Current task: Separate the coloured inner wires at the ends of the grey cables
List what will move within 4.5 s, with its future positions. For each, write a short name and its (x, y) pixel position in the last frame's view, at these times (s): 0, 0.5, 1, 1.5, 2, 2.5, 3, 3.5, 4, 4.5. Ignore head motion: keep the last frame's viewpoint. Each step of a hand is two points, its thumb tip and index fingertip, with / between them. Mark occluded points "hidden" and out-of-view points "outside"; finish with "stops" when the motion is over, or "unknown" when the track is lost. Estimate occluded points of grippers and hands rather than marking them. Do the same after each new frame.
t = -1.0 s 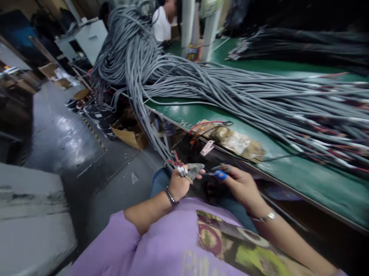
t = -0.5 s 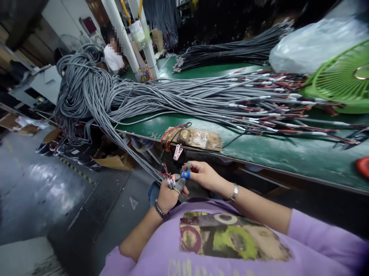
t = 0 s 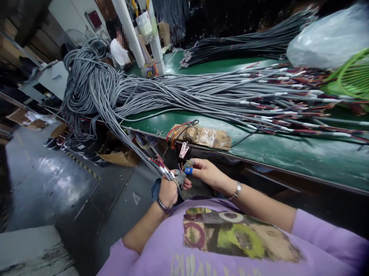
left hand: (187, 172)/(186, 178) (182, 171)/(181, 177) (193, 177)/(188, 182) (184, 171)/(182, 177) (189, 175)/(186, 180) (184, 170)/(183, 177) (180, 169)/(180, 173) (181, 170)/(181, 177) stops
right hand: (184, 171)/(187, 172) (184, 169)/(186, 171) (182, 173)/(188, 175) (183, 165)/(185, 170) (190, 158)/(196, 161) (186, 164)/(188, 168) (185, 173)/(188, 175) (181, 169)/(184, 170) (183, 167)/(185, 169) (188, 164)/(192, 166)

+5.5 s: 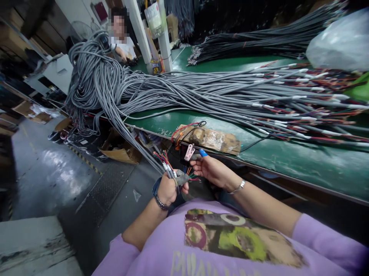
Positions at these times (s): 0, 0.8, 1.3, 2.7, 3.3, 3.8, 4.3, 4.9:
left hand: (190, 175)/(186, 182) (187, 167)/(184, 171) (189, 172)/(185, 176) (188, 168)/(185, 174) (189, 165)/(187, 171) (187, 167)/(186, 174) (185, 163)/(184, 168) (187, 164)/(186, 169)
right hand: (197, 152)/(193, 159) (193, 144)/(184, 151) (198, 143)/(188, 154) (193, 146)/(187, 152) (193, 144)/(187, 153) (192, 148)/(187, 153) (195, 146)/(187, 157) (195, 144)/(185, 150)

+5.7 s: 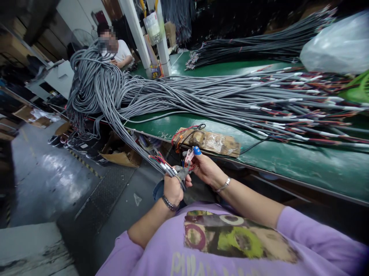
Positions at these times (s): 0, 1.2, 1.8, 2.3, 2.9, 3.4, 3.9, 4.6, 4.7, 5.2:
left hand: (187, 167)/(185, 173) (187, 166)/(185, 172) (184, 164)/(184, 171) (187, 168)/(186, 173) (185, 168)/(183, 173) (185, 166)/(183, 172) (185, 168)/(184, 174) (194, 177)/(190, 183) (192, 176)/(190, 182) (187, 173)/(186, 179)
right hand: (195, 147)/(187, 156) (193, 150)/(189, 158) (192, 151)/(188, 155) (193, 151)/(187, 157) (195, 151)/(189, 158) (194, 149)/(188, 156) (195, 148)/(188, 157) (188, 173)/(192, 175) (188, 172)/(192, 175) (189, 168)/(191, 172)

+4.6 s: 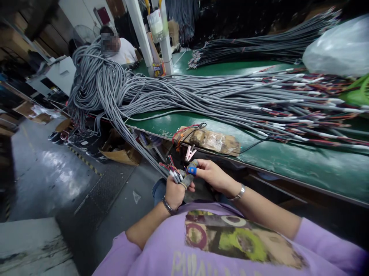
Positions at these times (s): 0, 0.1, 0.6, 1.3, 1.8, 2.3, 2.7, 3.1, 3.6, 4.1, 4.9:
left hand: (193, 174)/(190, 181) (192, 173)/(189, 180) (187, 170)/(186, 176) (186, 162)/(185, 169) (187, 164)/(185, 171) (187, 166)/(185, 172) (188, 165)/(187, 169) (187, 166)/(185, 171) (187, 168)/(185, 173) (186, 168)/(184, 173) (188, 165)/(186, 169)
right hand: (188, 170)/(192, 173) (188, 169)/(192, 172) (190, 165)/(191, 170) (196, 146)/(188, 156) (197, 144)/(188, 154) (195, 147)/(188, 155) (195, 145)/(185, 156) (194, 146)/(188, 157) (199, 145)/(189, 156) (194, 147)/(188, 154) (195, 144)/(188, 151)

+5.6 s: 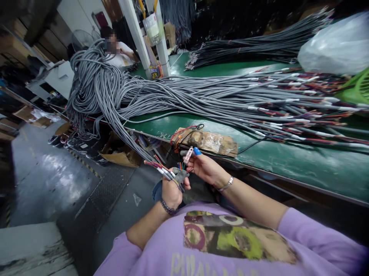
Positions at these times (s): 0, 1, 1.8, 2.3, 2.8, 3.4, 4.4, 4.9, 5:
left hand: (186, 171)/(183, 176) (182, 165)/(182, 170) (183, 171)/(182, 177) (193, 180)/(190, 185) (186, 172)/(186, 177) (186, 168)/(186, 172) (183, 169)/(184, 174) (193, 175)/(191, 182) (191, 176)/(190, 182)
right hand: (194, 148)/(186, 156) (192, 147)/(186, 153) (187, 172)/(186, 173) (185, 177)/(189, 179) (186, 172)/(190, 175) (191, 152)/(187, 161) (191, 150)/(187, 156) (186, 171)/(190, 174) (185, 172)/(189, 175)

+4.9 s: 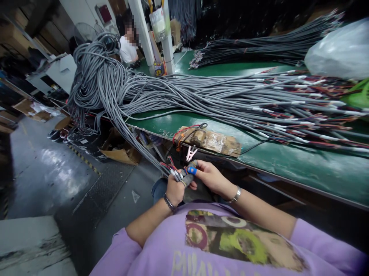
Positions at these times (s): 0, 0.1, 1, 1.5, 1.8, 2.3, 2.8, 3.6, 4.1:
left hand: (195, 174)/(193, 180) (193, 174)/(192, 180) (181, 166)/(182, 170) (189, 166)/(188, 170) (191, 165)/(190, 170) (185, 166)/(185, 170) (185, 162)/(185, 169) (193, 173)/(192, 178) (187, 168)/(186, 173)
right hand: (188, 169)/(192, 172) (188, 170)/(191, 173) (196, 158)/(195, 167) (195, 147)/(188, 155) (196, 146)/(189, 155) (195, 148)/(190, 153) (196, 145)/(189, 152) (189, 170)/(194, 173) (190, 168)/(193, 171)

